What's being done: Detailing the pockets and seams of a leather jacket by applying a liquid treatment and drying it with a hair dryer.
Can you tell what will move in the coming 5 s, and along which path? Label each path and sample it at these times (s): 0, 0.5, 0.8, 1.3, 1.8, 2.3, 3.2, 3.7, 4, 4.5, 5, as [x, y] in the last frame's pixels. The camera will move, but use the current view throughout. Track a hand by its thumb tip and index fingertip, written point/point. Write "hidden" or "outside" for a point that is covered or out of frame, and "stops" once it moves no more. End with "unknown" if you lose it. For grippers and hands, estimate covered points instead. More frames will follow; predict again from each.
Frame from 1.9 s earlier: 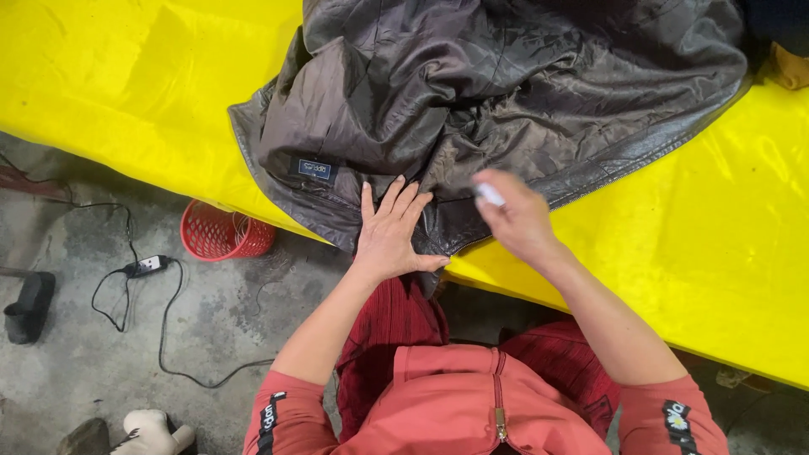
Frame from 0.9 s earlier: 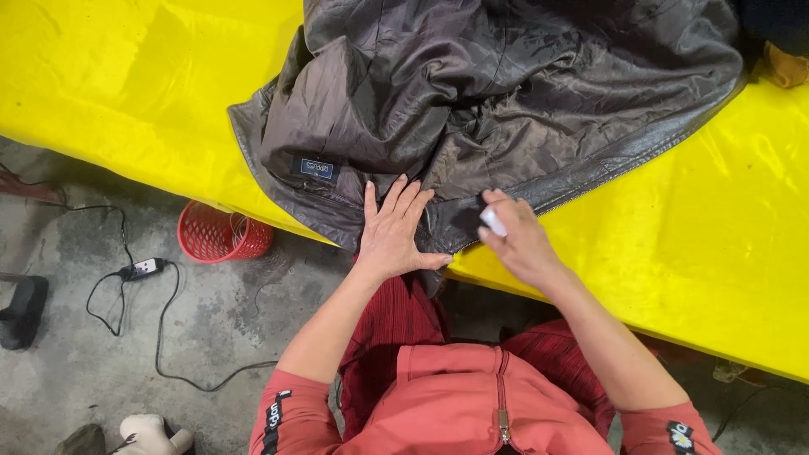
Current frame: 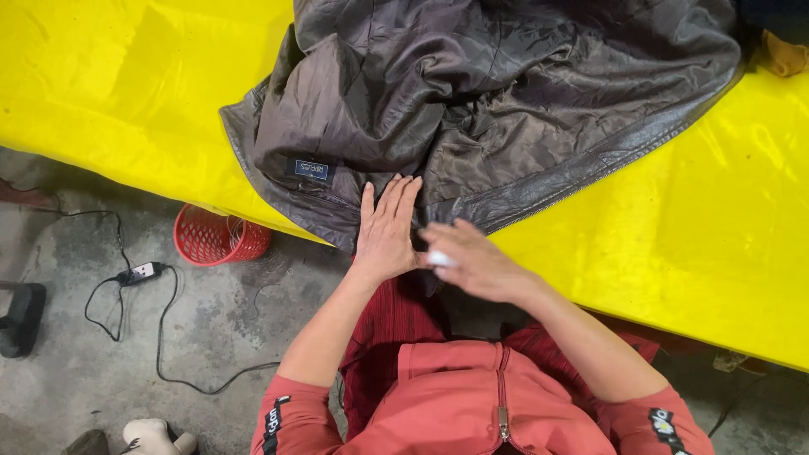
small spray bottle with white cap: [442, 260] [512, 236] [537, 222] [538, 194] [509, 220] [530, 203] [593, 188] [572, 177] [549, 182] [535, 210] [520, 237]
small black sponge: [469, 220] [488, 226] [496, 217] [508, 204] [488, 213] [509, 201] [540, 190] [538, 188] [518, 198] [513, 205] [494, 224]
left hand: [445, 266]/[418, 181] [447, 263]/[434, 193] stops
right hand: [435, 276]/[433, 262] [495, 247]/[497, 228] [517, 236]/[521, 200] [529, 198]/[525, 179] [498, 231]/[493, 203] [520, 216]/[523, 184] [577, 201]/[588, 163] [558, 187]/[556, 162] [538, 193]/[549, 153] [526, 217]/[531, 188] [508, 244]/[501, 216]

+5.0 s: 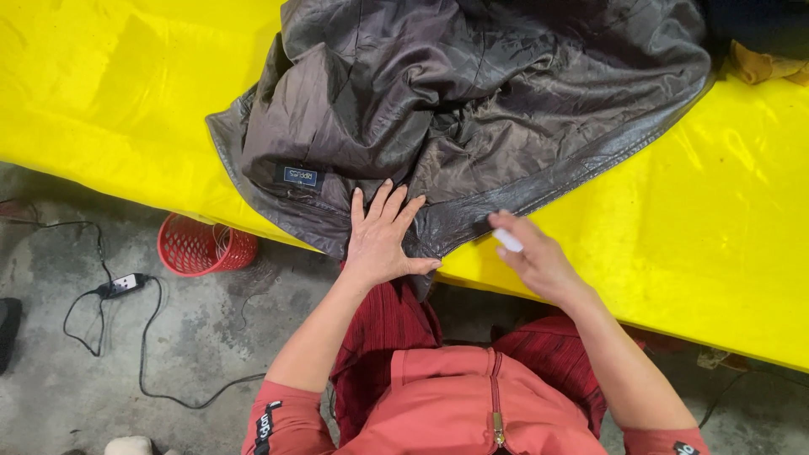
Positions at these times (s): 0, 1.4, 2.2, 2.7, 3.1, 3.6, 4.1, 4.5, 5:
small spray bottle with white cap: [508, 240] [436, 227] [502, 216] [439, 212] [435, 236] [480, 240] [513, 208] [558, 191] [567, 179]
small black sponge: [483, 227] hidden [476, 216] [419, 225] [414, 233] [452, 233] [486, 205] [512, 200] [527, 192]
left hand: [437, 269]/[422, 199] [433, 269]/[399, 181] [439, 256]/[421, 198] stops
right hand: [496, 247]/[490, 220] [427, 239]/[423, 209] [497, 222]/[492, 198] [432, 216]/[423, 195] [426, 244]/[416, 218] [468, 248]/[458, 225] [499, 218]/[497, 191] [536, 197]/[538, 170] [552, 182]/[549, 162]

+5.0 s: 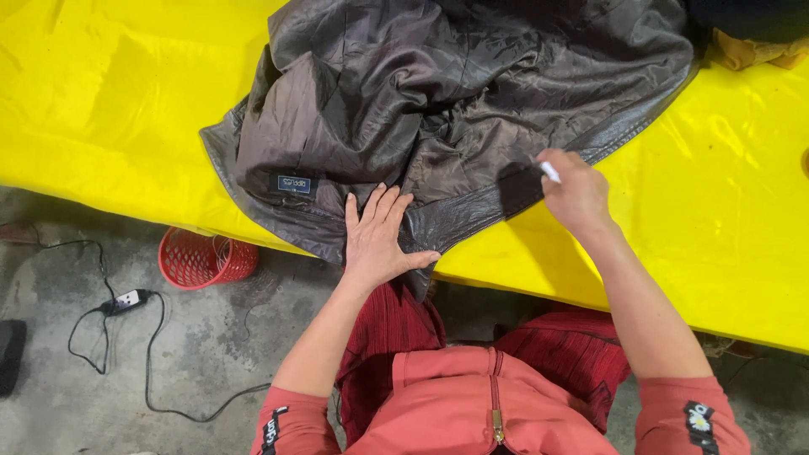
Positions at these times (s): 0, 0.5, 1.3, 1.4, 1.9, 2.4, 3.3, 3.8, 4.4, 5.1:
dark brown leather jacket: [436, 115] [436, 115] [436, 115] [436, 115] [436, 115] [436, 115] [436, 115] [436, 115] [448, 118] [459, 96]
small spray bottle with white cap: [551, 172] [533, 191] [506, 200] [447, 237] [496, 234] [542, 195] [796, 185] [785, 198] stops
small black sponge: [520, 188] [507, 193] [484, 205] [423, 231] [472, 223] [513, 194] hidden hidden hidden hidden
metal thread snips: hidden hidden hidden hidden hidden hidden outside hidden hidden [499, 156]
left hand: [434, 261]/[409, 197] [435, 259]/[410, 196] [435, 260]/[410, 197] [435, 264]/[409, 196] [441, 264]/[425, 200] [469, 294]/[476, 224] [427, 280]/[445, 233] [442, 279]/[437, 237] [448, 249]/[436, 228] [485, 226]/[482, 204]
right hand: [544, 177]/[540, 158] [523, 199]/[524, 176] [498, 209]/[496, 185] [441, 243]/[431, 221] [485, 235]/[478, 212] [525, 198]/[526, 176] [786, 179]/[808, 169] unknown

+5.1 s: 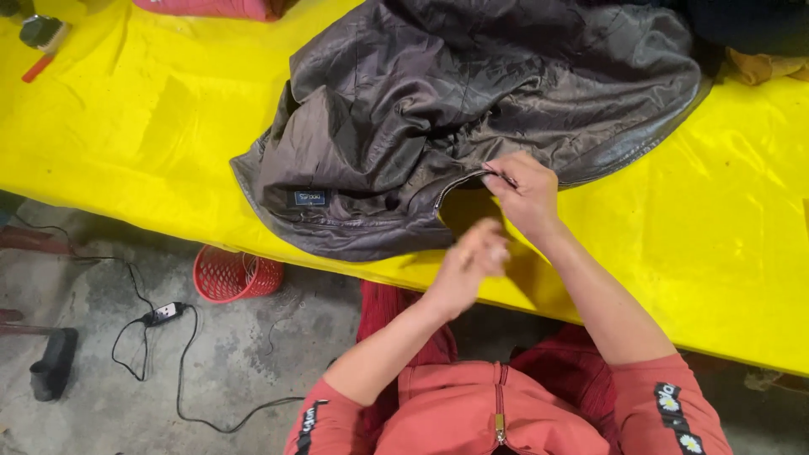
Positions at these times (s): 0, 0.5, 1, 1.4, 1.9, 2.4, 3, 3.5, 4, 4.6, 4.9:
dark brown leather jacket: [468, 124] [465, 98] [469, 99] stops
metal thread snips: [503, 181] [537, 163] [536, 163] [531, 171] [540, 170] [556, 157] [544, 166] [545, 164] [538, 172] [536, 167] [529, 167]
left hand: [491, 248]/[489, 226] [482, 159]/[491, 167] [492, 173]/[501, 165] [490, 187]/[497, 174] [492, 196]/[497, 183] [504, 195]/[504, 177] [495, 194]/[501, 183] [506, 186]/[507, 178] [475, 184]/[486, 176] [490, 185]/[486, 165] [487, 180]/[480, 158]
right hand: [486, 178]/[484, 170] [523, 178]/[510, 157] [518, 176]/[519, 150] [511, 179]/[509, 160] [512, 181]/[517, 159] [516, 171]/[519, 179] [516, 174]/[519, 169] [512, 183]/[514, 178] [506, 184]/[510, 166] [509, 184]/[509, 154] [506, 178]/[505, 152]

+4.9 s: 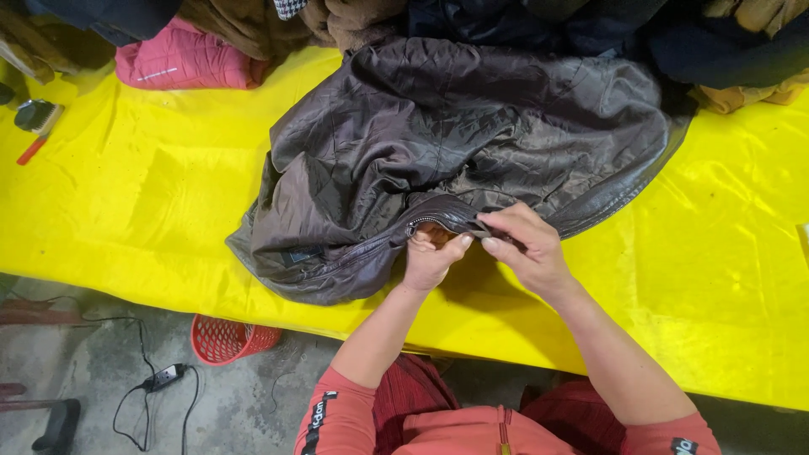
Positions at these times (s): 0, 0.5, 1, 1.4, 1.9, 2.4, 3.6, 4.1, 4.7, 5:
metal thread snips: [503, 236] [504, 241] [511, 244] [522, 227] [526, 228] [533, 226] [518, 229] [521, 239] [516, 224] [517, 220]
left hand: [470, 236]/[460, 216] [473, 240]/[463, 218] [480, 247]/[473, 230] [485, 245]/[478, 224] [460, 222]/[450, 208] [442, 212]/[433, 194] [468, 223]/[480, 216] [487, 239]/[491, 231] [485, 234]/[490, 243] [488, 231]/[486, 253]
right hand: [485, 241]/[481, 216] [484, 240]/[482, 221] [485, 236]/[485, 226] [492, 234]/[493, 231] [494, 234]/[500, 222] [500, 235]/[507, 217] [491, 233]/[497, 220] [488, 237]/[491, 227] [491, 223]/[496, 232] [485, 232]/[491, 231]

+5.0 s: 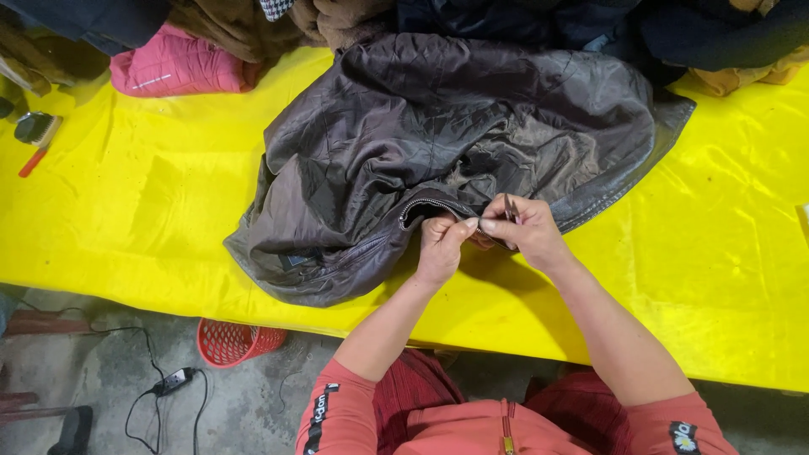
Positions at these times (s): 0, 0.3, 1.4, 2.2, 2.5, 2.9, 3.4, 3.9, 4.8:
metal thread snips: [511, 211] [517, 218] [515, 209] [503, 228] [488, 226] [518, 216] [497, 234] [488, 256] [468, 249]
left hand: [482, 223]/[480, 245] [475, 218]/[480, 236] [483, 225]/[485, 238] [467, 213]/[472, 229] [465, 209]/[469, 225] [479, 218]/[482, 233] [492, 257]/[494, 252] [432, 266]/[431, 271] [434, 281]/[435, 283]
right hand: [480, 225]/[486, 223] [482, 225]/[488, 216] [485, 222]/[487, 213] [486, 242]/[488, 198] [479, 234]/[475, 217] [497, 222]/[494, 196] [482, 233]/[480, 229] [472, 253]/[474, 251] [442, 262]/[443, 261]

